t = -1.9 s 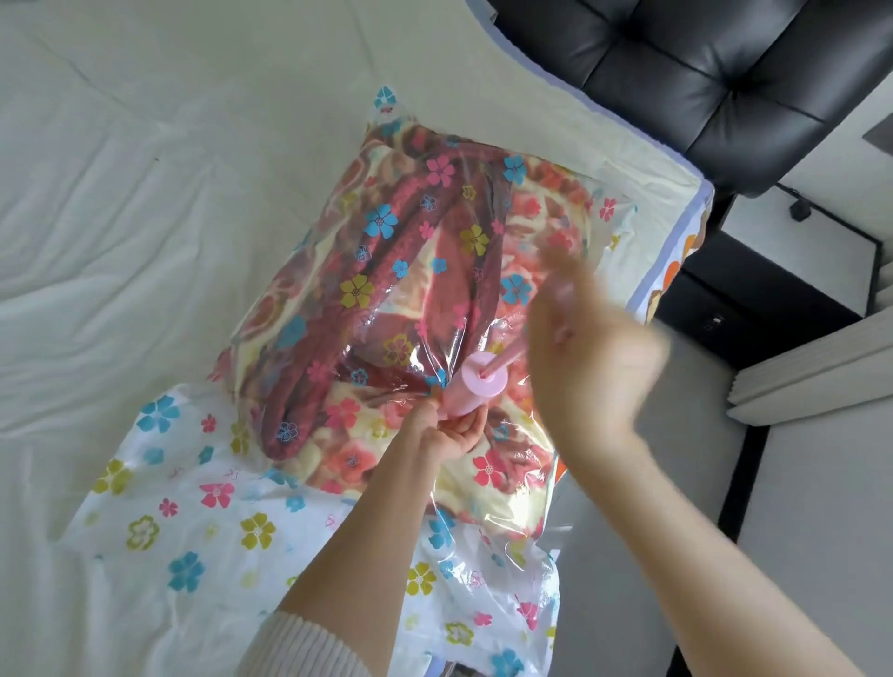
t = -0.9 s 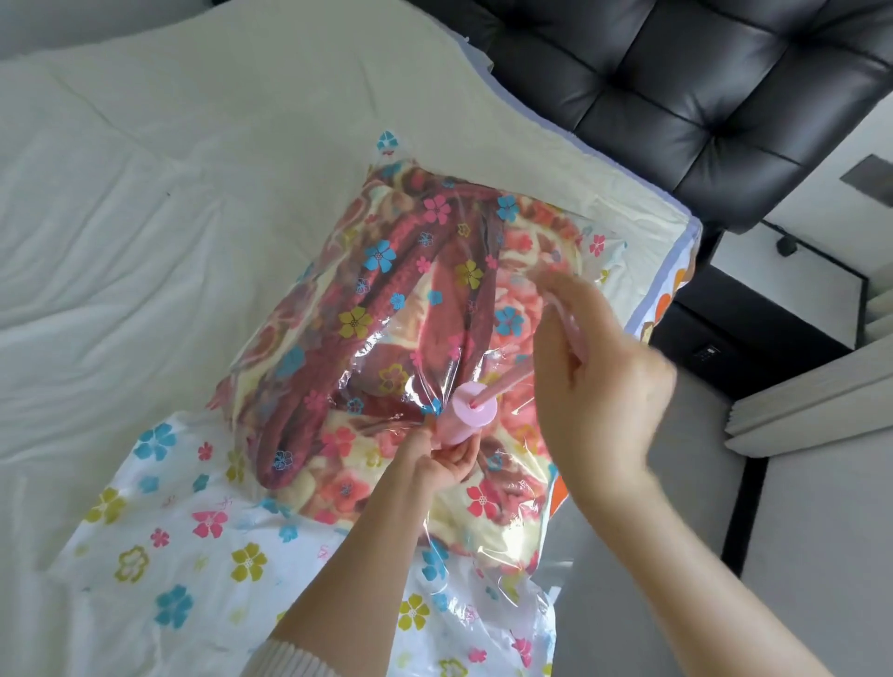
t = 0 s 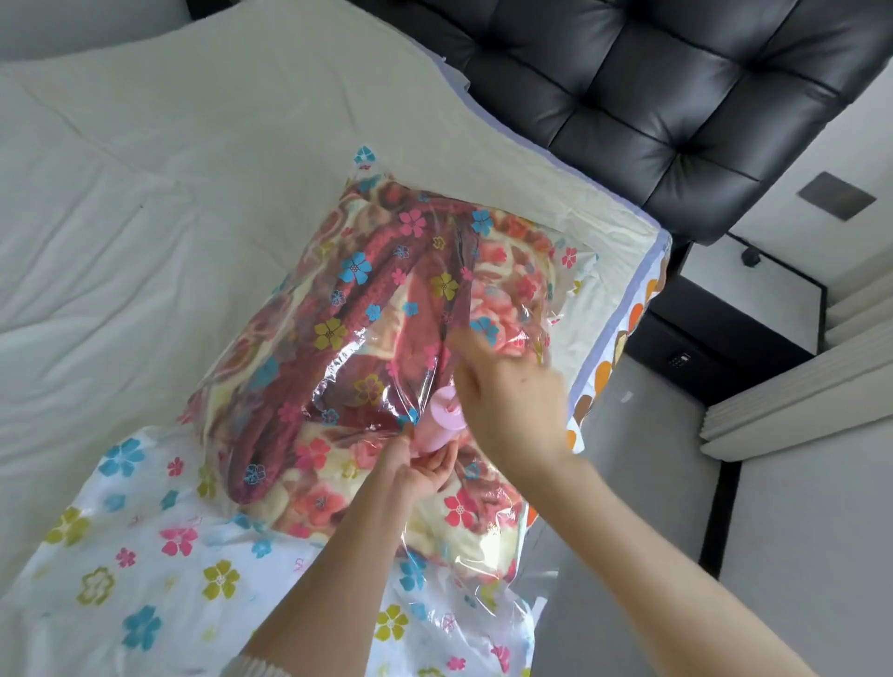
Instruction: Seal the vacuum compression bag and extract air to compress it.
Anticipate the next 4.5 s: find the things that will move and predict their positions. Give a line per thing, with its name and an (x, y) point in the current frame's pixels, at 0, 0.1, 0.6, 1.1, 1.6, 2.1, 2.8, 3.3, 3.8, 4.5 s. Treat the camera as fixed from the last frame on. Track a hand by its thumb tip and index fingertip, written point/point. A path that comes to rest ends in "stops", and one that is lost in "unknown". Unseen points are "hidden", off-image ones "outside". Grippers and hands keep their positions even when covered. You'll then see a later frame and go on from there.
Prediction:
pink hand air pump: (446, 412) (446, 414) (427, 439) (441, 418) (441, 418) (436, 419) (439, 414) (446, 419) (426, 432) (430, 424)
right hand: (483, 364)/(470, 362) (519, 335)/(493, 313) (472, 396)/(462, 387) (493, 338)/(474, 333) (478, 377)/(460, 371) (469, 364)/(460, 371) (478, 352)/(465, 357) (491, 372)/(468, 358) (458, 379)/(451, 392) (464, 371)/(455, 370)

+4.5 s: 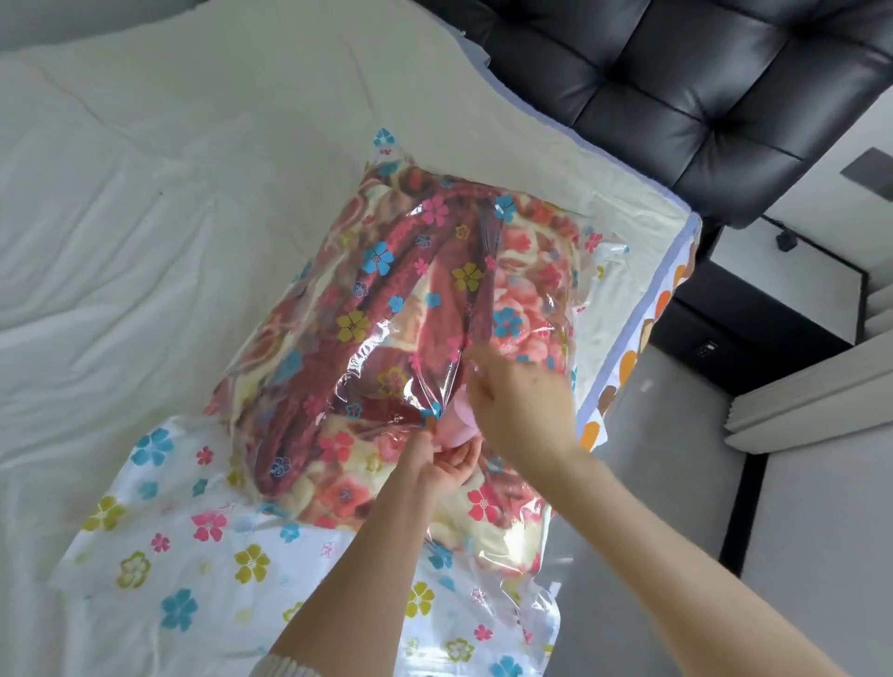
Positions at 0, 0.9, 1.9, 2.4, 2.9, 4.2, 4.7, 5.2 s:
pink hand air pump: (458, 419) (470, 411) (470, 421) (458, 441) (488, 434) (458, 434) (479, 422) (451, 436)
left hand: (453, 420)/(461, 430) (398, 396)/(392, 342) (466, 456)/(461, 423) (471, 462)/(469, 429) (476, 460)/(469, 425) (470, 455)/(459, 430) (470, 455)/(460, 425) (465, 456)/(457, 433)
right hand: (495, 365)/(485, 364) (516, 383)/(494, 369) (536, 336)/(516, 328) (492, 414)/(480, 399) (550, 391)/(538, 374) (505, 398)/(494, 405) (547, 365)/(531, 341) (493, 415)/(491, 404)

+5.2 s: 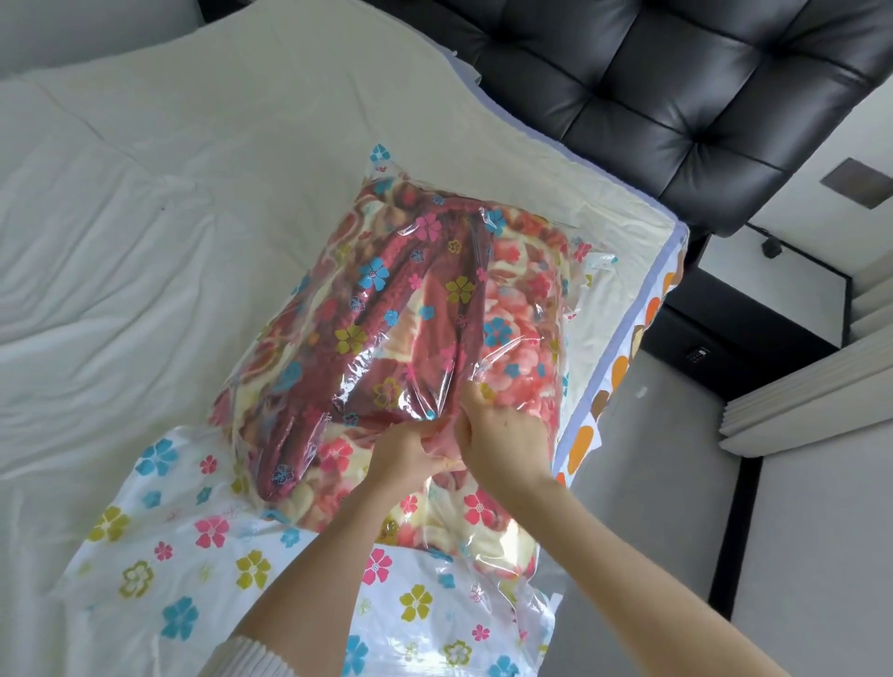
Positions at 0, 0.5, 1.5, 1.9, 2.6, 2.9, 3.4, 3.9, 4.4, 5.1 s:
pink hand air pump: (445, 437) (464, 424) (461, 425) (464, 426) (464, 426) (461, 427) (470, 428) (439, 440) (459, 425) (460, 424)
right hand: (484, 414)/(483, 404) (515, 370)/(496, 360) (508, 360)/(484, 356) (522, 350)/(505, 333) (523, 357)/(505, 342) (497, 377)/(484, 367) (514, 381)/(496, 358) (483, 405)/(474, 401) (513, 353)/(498, 350) (509, 354)/(492, 343)

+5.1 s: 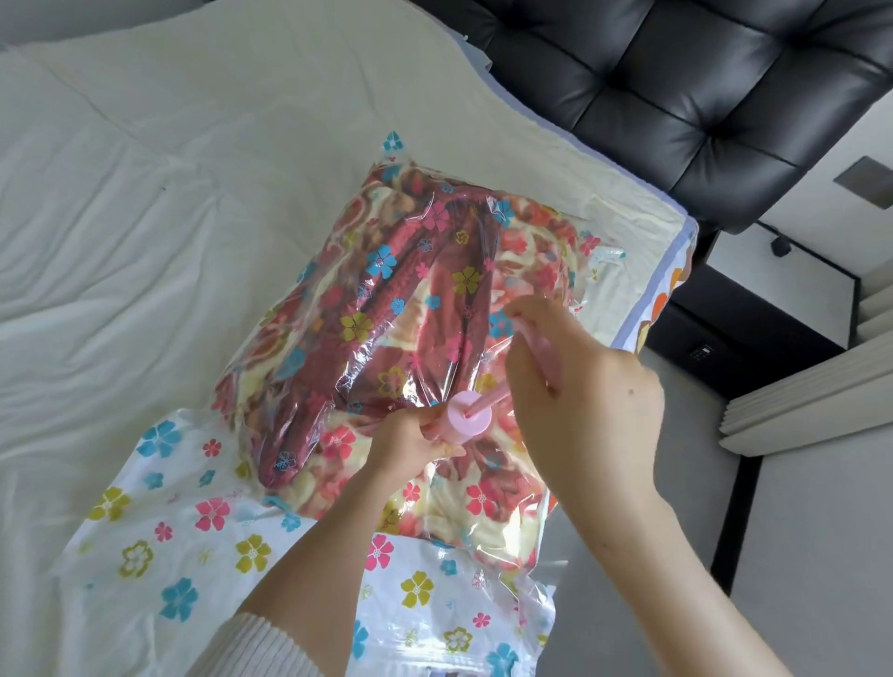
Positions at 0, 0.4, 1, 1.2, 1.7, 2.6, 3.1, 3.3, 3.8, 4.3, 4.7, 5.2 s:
pink hand air pump: (467, 415) (469, 420) (455, 415) (459, 421) (445, 422) (466, 420) (446, 429) (465, 417) (442, 430) (463, 418) (464, 417) (447, 433)
right hand: (525, 342)/(507, 330) (548, 360)/(525, 340) (495, 366)/(477, 362) (494, 382)/(481, 361) (472, 393)/(464, 385) (533, 359)/(514, 335) (486, 394)/(475, 389) (515, 345)/(497, 336) (486, 393)/(473, 384) (507, 360)/(496, 361) (510, 336)/(493, 332) (489, 404)/(470, 400)

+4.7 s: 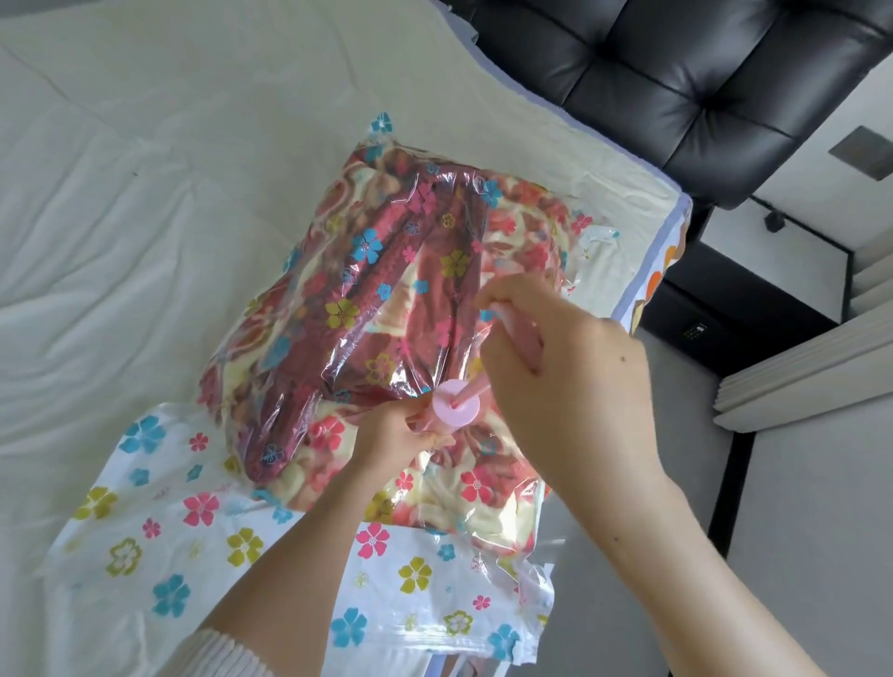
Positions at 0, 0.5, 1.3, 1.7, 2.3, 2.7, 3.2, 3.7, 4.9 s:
pink hand air pump: (455, 403) (438, 420) (443, 425) (452, 415) (461, 410) (450, 413) (465, 400) (472, 408) (445, 423)
left hand: (448, 436)/(437, 418) (456, 438)/(447, 434) (455, 438)/(453, 436) (459, 437)/(448, 413) (464, 435)/(452, 410) (460, 432)/(452, 407) (456, 433)/(446, 411) (463, 438)/(451, 406) (456, 440)/(444, 420)
right hand: (500, 316)/(482, 312) (480, 389)/(460, 386) (493, 392)/(489, 388) (494, 374)/(489, 382) (499, 392)/(489, 356) (489, 368)/(481, 362) (505, 327)/(497, 344) (512, 353)/(498, 348) (501, 389)/(492, 383)

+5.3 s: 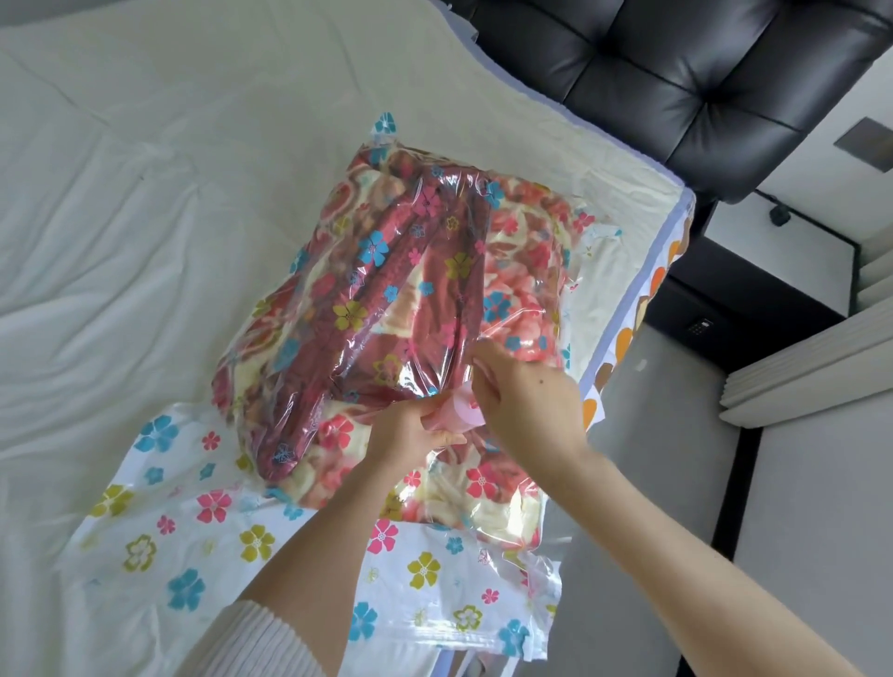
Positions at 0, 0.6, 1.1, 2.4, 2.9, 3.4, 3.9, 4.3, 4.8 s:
pink hand air pump: (459, 410) (455, 415) (460, 405) (468, 401) (455, 410) (472, 388) (458, 403) (448, 415) (475, 399)
right hand: (507, 372)/(495, 370) (504, 388)/(490, 379) (494, 355)/(492, 362) (510, 363)/(493, 355) (494, 364)/(486, 370) (528, 295)/(513, 287) (504, 357)/(486, 362) (496, 387)/(488, 380) (518, 345)/(508, 346)

